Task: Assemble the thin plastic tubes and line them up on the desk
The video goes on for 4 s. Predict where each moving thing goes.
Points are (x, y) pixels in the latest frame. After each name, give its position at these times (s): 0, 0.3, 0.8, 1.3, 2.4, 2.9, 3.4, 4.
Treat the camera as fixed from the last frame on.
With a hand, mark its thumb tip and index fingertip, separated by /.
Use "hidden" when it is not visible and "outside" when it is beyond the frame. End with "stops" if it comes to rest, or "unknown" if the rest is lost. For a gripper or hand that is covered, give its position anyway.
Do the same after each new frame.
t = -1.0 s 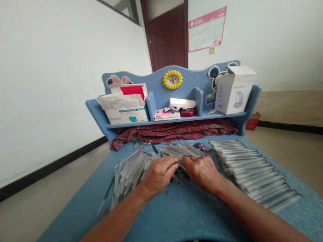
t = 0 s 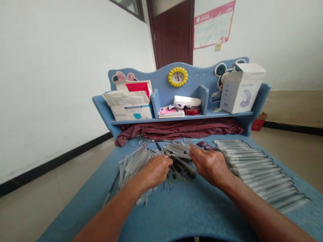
translucent pen tube with black tip: hidden hidden hidden (195, 147) (191, 162) (189, 168) (187, 170) (185, 167)
left hand: (167, 169)/(170, 173) (154, 170)/(156, 175) (159, 170)/(160, 172) (165, 161)/(166, 164) (184, 181)/(186, 183) (185, 189)/(193, 187) (183, 190)/(190, 190) (182, 188)/(187, 188)
right hand: (194, 155)/(190, 151) (193, 157)/(190, 154) (191, 158)/(189, 155) (199, 144)/(196, 150) (191, 156)/(193, 163) (190, 165)/(190, 170) (189, 169)/(191, 174) (187, 168)/(193, 172)

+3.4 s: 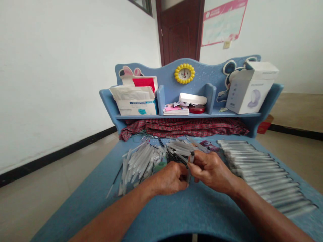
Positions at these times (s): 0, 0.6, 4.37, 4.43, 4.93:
right hand: (192, 166)/(194, 172) (190, 165)/(195, 169) (191, 162)/(192, 162) (191, 161)/(192, 161) (195, 161)/(196, 163)

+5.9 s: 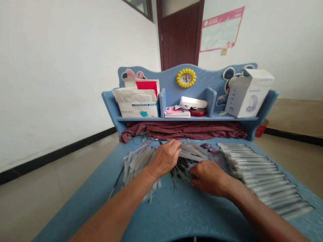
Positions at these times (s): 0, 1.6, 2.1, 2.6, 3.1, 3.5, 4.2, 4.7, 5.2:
translucent plastic pen barrel: hidden hidden (177, 153) (177, 155) (178, 157) (179, 158) (187, 161) stops
left hand: (180, 151)/(182, 148) (166, 149)/(170, 149) (175, 157)/(179, 157) (181, 158)/(182, 156) (182, 162)/(184, 160) (183, 163)/(185, 161) (185, 167)/(187, 167) (185, 169)/(187, 171) (186, 170)/(189, 170)
right hand: (195, 180)/(196, 181) (208, 151)/(209, 157) (201, 150)/(203, 157) (201, 176)/(198, 178) (201, 179)/(198, 182) (197, 168)/(197, 170) (195, 161)/(196, 160) (195, 162)/(195, 163) (197, 163)/(195, 163)

